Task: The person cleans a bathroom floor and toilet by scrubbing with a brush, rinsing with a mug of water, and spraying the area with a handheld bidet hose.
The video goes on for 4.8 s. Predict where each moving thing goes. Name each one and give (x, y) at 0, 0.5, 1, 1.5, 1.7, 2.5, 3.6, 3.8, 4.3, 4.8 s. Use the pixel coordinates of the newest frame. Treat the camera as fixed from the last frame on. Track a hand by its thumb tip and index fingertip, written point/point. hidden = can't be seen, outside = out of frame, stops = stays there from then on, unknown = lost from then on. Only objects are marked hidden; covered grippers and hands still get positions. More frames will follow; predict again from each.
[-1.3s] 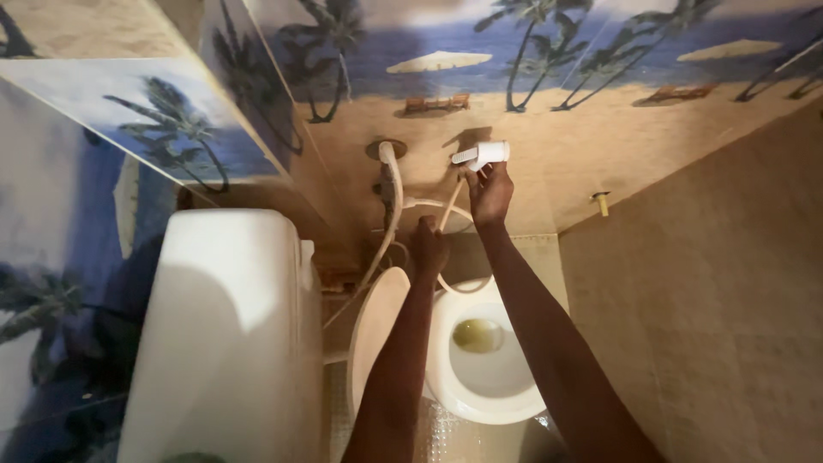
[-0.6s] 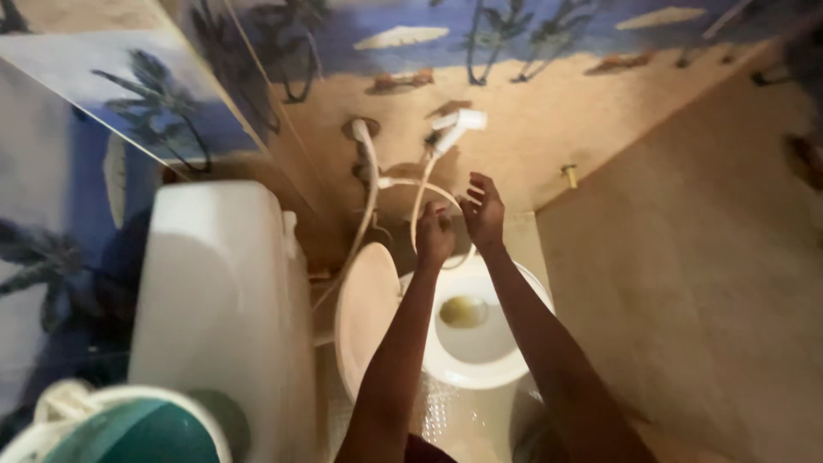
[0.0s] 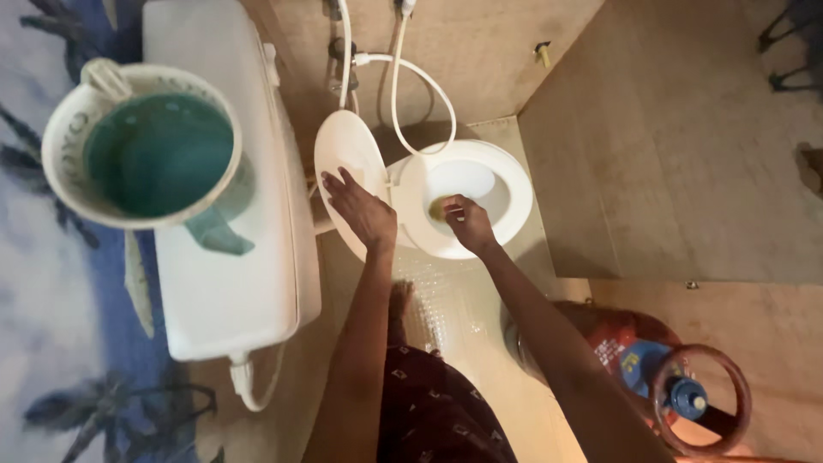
white toilet lid: (350, 174) (358, 167) (438, 177) (482, 203) stops
left hand: (375, 195)/(340, 166) (370, 206)/(334, 189) (487, 217)/(491, 187) (630, 260)/(643, 256) (735, 358)/(750, 361) outside outside outside outside outside
right hand: (447, 211)/(445, 203) (468, 220)/(466, 211) (497, 221)/(496, 205) (620, 261)/(624, 254) (724, 359)/(727, 354) outside outside outside outside outside

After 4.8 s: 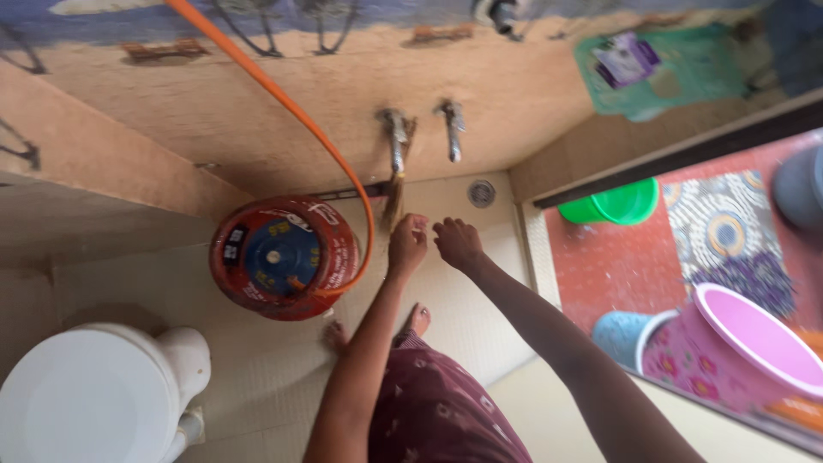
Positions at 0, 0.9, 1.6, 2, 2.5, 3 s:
brown stick broom: (395, 193) (396, 171) (456, 211) (475, 193) (426, 177) (445, 192)
left hand: (420, 232)/(423, 221) (385, 228)/(385, 218) (427, 246)/(427, 239) (423, 235)/(421, 227) (388, 213)/(382, 206) (366, 207)/(361, 201)
right hand: (434, 240)/(436, 231) (413, 140)/(398, 151) (478, 208)/(468, 205) (489, 188)/(472, 186) (423, 183)/(430, 172) (438, 196)/(438, 183)

